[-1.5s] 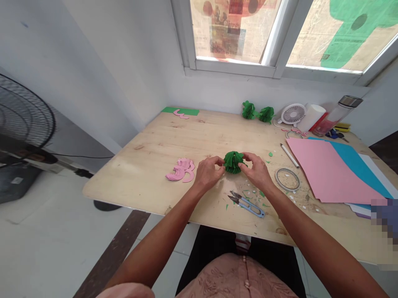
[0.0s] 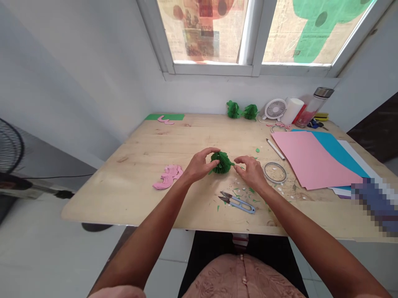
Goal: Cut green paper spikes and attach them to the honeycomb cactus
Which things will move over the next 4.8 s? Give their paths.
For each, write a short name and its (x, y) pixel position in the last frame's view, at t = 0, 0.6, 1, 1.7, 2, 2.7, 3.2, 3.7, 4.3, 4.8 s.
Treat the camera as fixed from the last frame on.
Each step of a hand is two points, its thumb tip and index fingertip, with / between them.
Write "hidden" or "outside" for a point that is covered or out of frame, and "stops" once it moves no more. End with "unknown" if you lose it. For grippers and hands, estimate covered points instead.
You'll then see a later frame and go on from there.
small green paper spike: (257, 150) (257, 150) (257, 150) (257, 150) (257, 150) hidden hidden (238, 139) (223, 147) (225, 150)
right hand: (235, 166)/(233, 164) (232, 165)/(230, 164) (232, 164)/(229, 163) (242, 160)/(238, 158) (263, 150)/(259, 149) (259, 151)/(257, 153) (260, 150)/(259, 154) (242, 138)/(239, 141) (227, 143)/(225, 148) (227, 148)/(226, 152)

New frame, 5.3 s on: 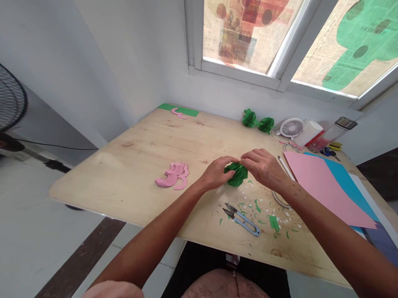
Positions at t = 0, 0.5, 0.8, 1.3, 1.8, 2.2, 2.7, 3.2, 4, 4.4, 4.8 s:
left hand: (231, 172)/(240, 164) (231, 172)/(240, 164) (231, 171)/(240, 164) (229, 170)/(237, 164) (227, 174)/(229, 165) (230, 177)/(231, 161) (232, 181)/(234, 161) (232, 188)/(236, 160) (239, 181)/(241, 158) (233, 177)/(234, 158) (232, 178)/(235, 161)
right hand: (246, 163)/(239, 165) (245, 165)/(239, 168) (248, 166)/(241, 164) (249, 177)/(246, 165) (241, 176)/(239, 168) (239, 175)/(238, 168) (243, 176)/(241, 168) (246, 180)/(244, 170) (257, 191)/(255, 178) (262, 199)/(259, 186) (250, 183)/(248, 171)

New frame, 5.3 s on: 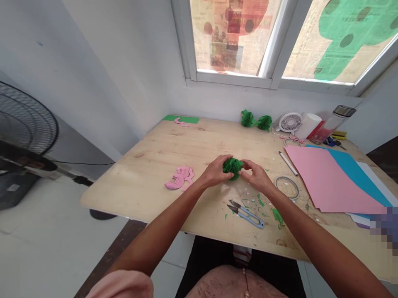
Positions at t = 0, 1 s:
left hand: (232, 175)/(234, 157) (222, 172)/(226, 159)

